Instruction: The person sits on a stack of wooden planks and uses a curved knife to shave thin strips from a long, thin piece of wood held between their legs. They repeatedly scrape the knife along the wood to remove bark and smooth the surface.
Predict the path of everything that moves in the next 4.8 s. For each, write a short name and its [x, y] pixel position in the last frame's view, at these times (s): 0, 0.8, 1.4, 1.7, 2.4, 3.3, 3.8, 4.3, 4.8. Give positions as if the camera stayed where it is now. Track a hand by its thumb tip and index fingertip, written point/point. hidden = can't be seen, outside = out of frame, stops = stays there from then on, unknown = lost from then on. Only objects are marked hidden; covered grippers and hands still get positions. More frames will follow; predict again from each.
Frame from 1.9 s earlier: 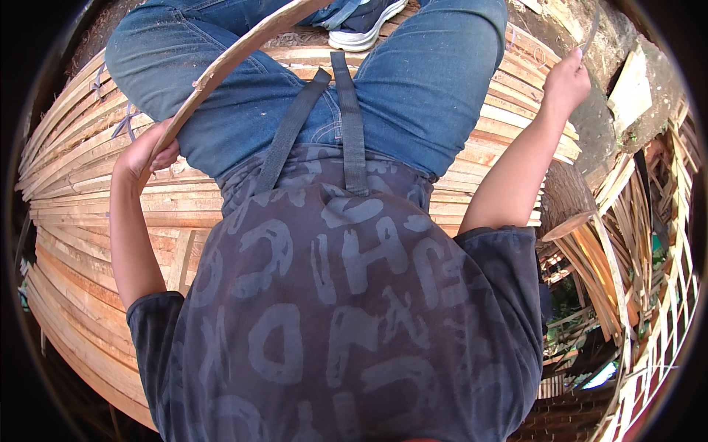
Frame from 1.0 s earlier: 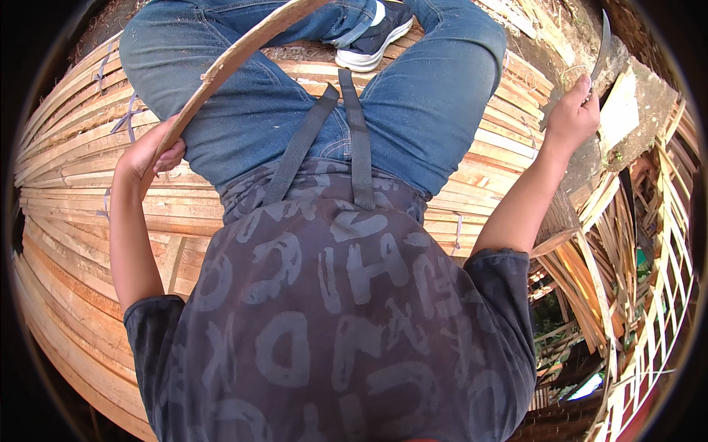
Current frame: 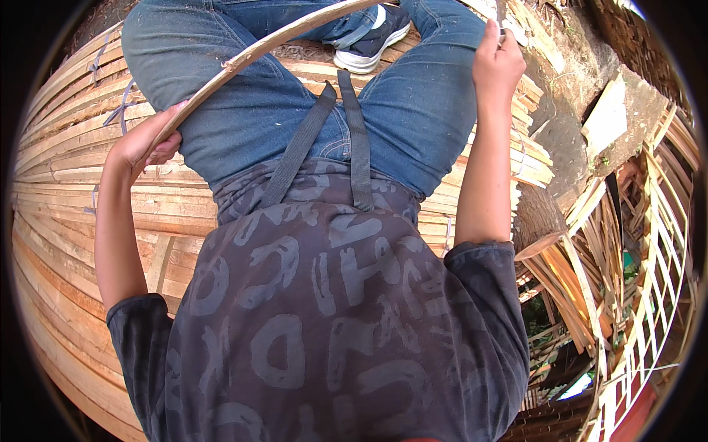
long thin wooden strip: [243, 60] [239, 65] [238, 69] [236, 73] [239, 61] [257, 66] [265, 65] [268, 72] [259, 67]
curved knife: [501, 15] [441, 30] [456, 31] [558, 51] [509, 28] [489, 49] [435, 31] [507, 26] [451, 35]
left hand: [181, 100]/[159, 143] [176, 103]/[156, 145] [181, 102]/[157, 146] [181, 103]/[158, 147] [178, 99]/[166, 138] [194, 111]/[175, 154] stops
right hand: [486, 25]/[491, 44] [455, 38]/[468, 56] [457, 43]/[467, 59] [544, 68]/[533, 83] [515, 47]/[508, 66] [481, 70]/[475, 93] [434, 49]/[454, 73] [505, 47]/[508, 70] [450, 52]/[465, 82]

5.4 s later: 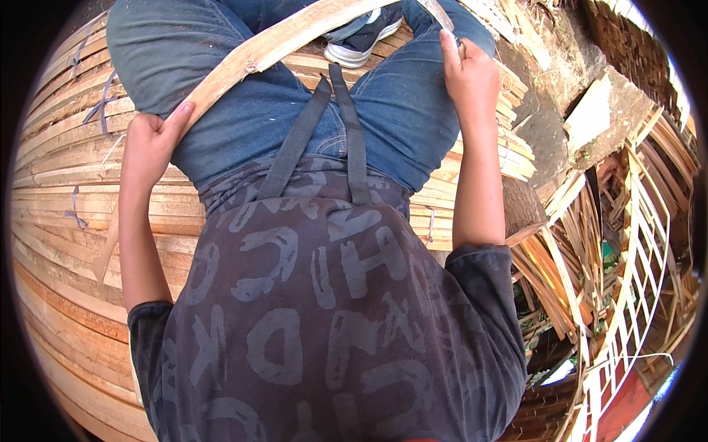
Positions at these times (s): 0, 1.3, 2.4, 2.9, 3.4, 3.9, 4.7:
long thin wooden strip: [256, 53] [255, 56] [257, 64] [262, 67] [267, 64] [271, 59] [265, 55]
curved knife: [444, 20] [404, 42] [413, 51] [393, 43] [405, 40] [410, 34] [378, 42]
left hand: [186, 105]/[158, 149] [187, 102]/[158, 148] [202, 121]/[160, 153] [207, 124]/[163, 153] [210, 121]/[168, 152] stops
right hand: [439, 34]/[456, 57] [403, 73]/[415, 59] [410, 86]/[432, 74] [397, 74]/[410, 61] [406, 67]/[419, 56] [412, 59]/[425, 49] [380, 69]/[393, 62]

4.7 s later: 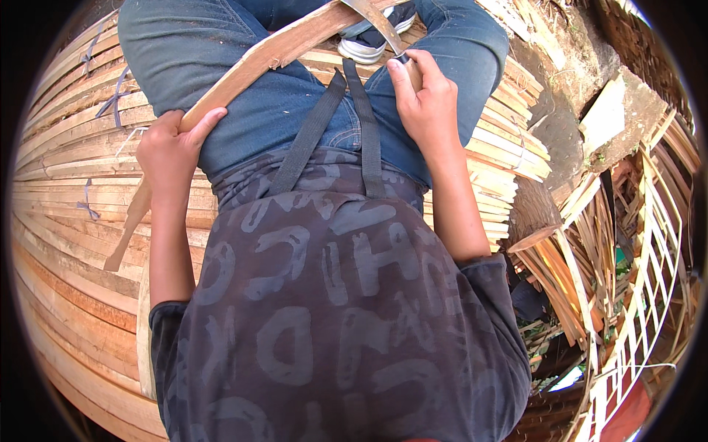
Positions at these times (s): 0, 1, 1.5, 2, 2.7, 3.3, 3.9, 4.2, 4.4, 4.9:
long thin wooden strip: [278, 50] [268, 51] [270, 45] [275, 43] [271, 52] [248, 51] [252, 55] [256, 52] [255, 53] [250, 57]
curved knife: [391, 36] [378, 24] [377, 23] [499, 16] [475, 28] [382, 29] [452, 17] [431, 14] [400, 13] [373, 25]
left hand: [222, 112]/[181, 139] [215, 132]/[198, 133] [219, 126]/[194, 140] [217, 124]/[190, 137] [205, 134]/[192, 139] [185, 146]/[179, 130] [195, 138]/[182, 127] [198, 133]/[183, 123] stops
right hand: [393, 64]/[406, 57] [384, 46]/[402, 41] [375, 46]/[398, 50] [485, 30]/[490, 42] [466, 44]/[466, 53] [381, 50]/[404, 59] [444, 33]/[462, 51] [422, 30]/[447, 47] [401, 27]/[430, 43] [382, 43]/[415, 55]

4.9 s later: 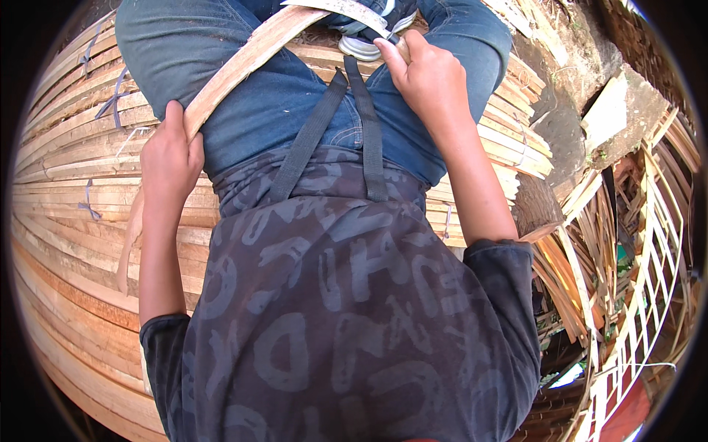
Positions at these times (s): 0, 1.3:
curved knife: [374, 22] [454, 11]
right hand: [384, 40]/[417, 52] [450, 21]/[476, 39]

